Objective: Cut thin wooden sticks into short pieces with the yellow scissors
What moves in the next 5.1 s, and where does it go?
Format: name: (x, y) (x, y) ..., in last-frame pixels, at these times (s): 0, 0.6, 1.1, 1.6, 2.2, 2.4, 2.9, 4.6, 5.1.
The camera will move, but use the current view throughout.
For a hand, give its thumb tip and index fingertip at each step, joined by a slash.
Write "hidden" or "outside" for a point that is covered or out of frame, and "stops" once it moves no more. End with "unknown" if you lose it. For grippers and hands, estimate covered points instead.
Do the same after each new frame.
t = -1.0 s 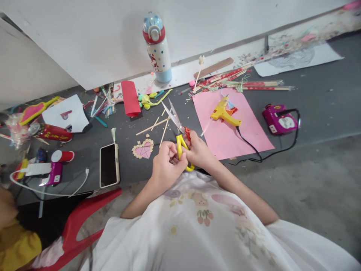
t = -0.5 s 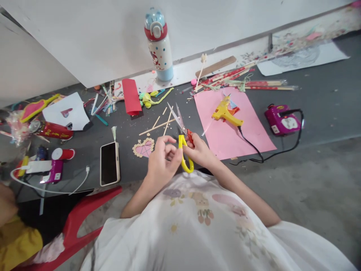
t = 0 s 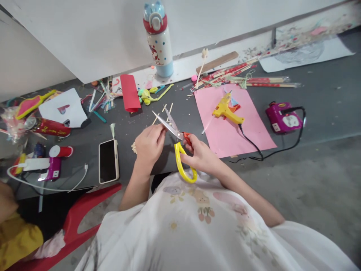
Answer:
yellow and red scissors: (179, 139) (180, 138) (180, 138) (179, 139) (179, 139) (179, 139) (179, 140) (175, 130) (177, 130)
left hand: (165, 130)/(167, 128) (164, 130)/(167, 132) (165, 131)/(168, 132) (165, 131)/(167, 133) (166, 132)/(166, 132) (165, 132)/(167, 132) (166, 133)/(167, 139) (203, 152)/(204, 153) (206, 151)/(208, 153)
right hand: (179, 155)/(183, 144) (180, 157)/(183, 143) (181, 157)/(182, 144) (180, 158)/(182, 144) (180, 157)/(182, 146) (180, 157)/(182, 147) (178, 156)/(183, 148) (191, 143)/(190, 143) (197, 143)/(190, 142)

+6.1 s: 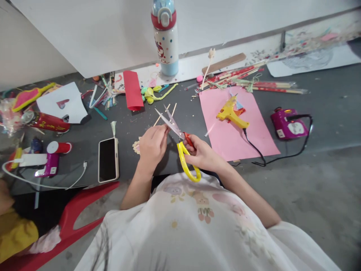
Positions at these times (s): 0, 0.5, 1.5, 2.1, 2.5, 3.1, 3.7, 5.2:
left hand: (168, 133)/(171, 127) (166, 136)/(170, 141) (192, 163)/(192, 162) (179, 157)/(184, 154) (169, 133)/(170, 130) (166, 136)/(169, 138) (167, 136)/(171, 137) (219, 164)/(213, 162)
right hand: (181, 155)/(185, 146) (181, 162)/(185, 143) (180, 151)/(188, 144) (183, 149)/(189, 143) (181, 159)/(186, 145) (180, 167)/(184, 144) (181, 167)/(183, 145) (189, 143)/(193, 152)

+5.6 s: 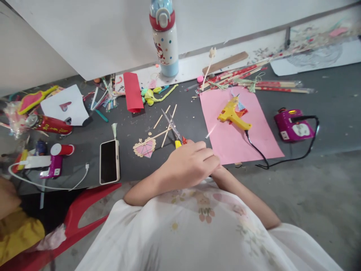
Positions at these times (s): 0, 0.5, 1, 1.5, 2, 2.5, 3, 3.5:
yellow and red scissors: (178, 138) (179, 138) (181, 141) (183, 144) (188, 141) (187, 136) stops
left hand: (215, 164)/(209, 165) (210, 162)/(208, 167) (183, 154)/(185, 153) (171, 138)/(172, 138) (177, 131)/(176, 132) (176, 126)/(176, 130) (176, 126)/(176, 131) (174, 129)/(174, 134)

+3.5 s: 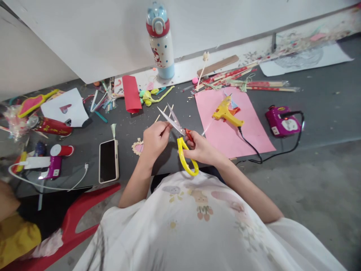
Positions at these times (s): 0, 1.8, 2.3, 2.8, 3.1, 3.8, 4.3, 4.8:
yellow and red scissors: (182, 134) (178, 129) (183, 128) (187, 127) (187, 127) (192, 123) (186, 126) (184, 126)
thin wooden stick: (156, 132) (156, 132) (175, 120) (175, 119) (175, 119) (172, 114) (155, 113) (170, 133)
left hand: (171, 126)/(171, 131) (205, 155)/(206, 155) (175, 123)/(171, 126) (175, 121)/(171, 128) (175, 120)/(171, 128) (168, 117)/(169, 123) (156, 116)/(159, 119) (175, 138)/(171, 131)
right hand: (179, 152)/(185, 141) (185, 139)/(188, 142) unknown

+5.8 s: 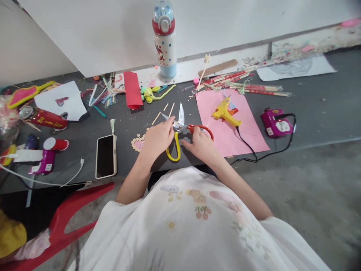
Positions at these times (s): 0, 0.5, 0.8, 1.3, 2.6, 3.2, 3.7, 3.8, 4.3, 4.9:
yellow and red scissors: (182, 129) (184, 126) (185, 124) (187, 122) (221, 102) (221, 92) (220, 82) stops
thin wooden stick: (171, 134) (171, 136) (171, 134) (174, 133) (212, 102) (214, 93) hidden hidden hidden (170, 105)
left hand: (171, 129)/(174, 120) (175, 138)/(169, 145) (175, 136)/(171, 142) (177, 136)/(174, 143) (210, 105)/(205, 109) (212, 98)/(208, 101) (211, 88)/(209, 89) (210, 88)/(208, 89) (210, 88)/(209, 89) (170, 111)/(169, 114)
right hand: (184, 140)/(190, 133) (188, 136)/(193, 132) (193, 131)/(194, 129) (198, 127)/(198, 126) (235, 100)/(234, 98) (238, 91)/(236, 89) (232, 85)/(232, 85) (233, 86)/(231, 84) (232, 83)/(227, 81) (179, 109)/(176, 108)

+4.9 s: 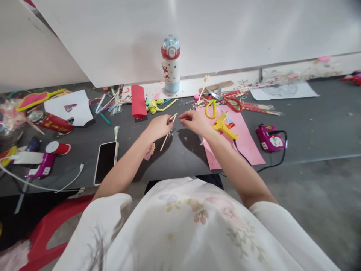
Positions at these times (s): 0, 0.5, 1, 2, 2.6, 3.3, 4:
thin wooden stick: (173, 117) (170, 149) (164, 130) (164, 119) stops
left hand: (173, 122)/(171, 125) (168, 155)/(168, 159) (159, 137)/(158, 139) (161, 125)/(159, 126) (159, 124)/(159, 125) (158, 122)/(159, 124) (162, 123)/(164, 125)
right hand: (181, 121)/(179, 120) (173, 145)/(174, 147) (184, 135)/(184, 137) (200, 134)/(195, 135) (182, 132)/(182, 133) (174, 133)/(174, 135) (177, 132)/(177, 131)

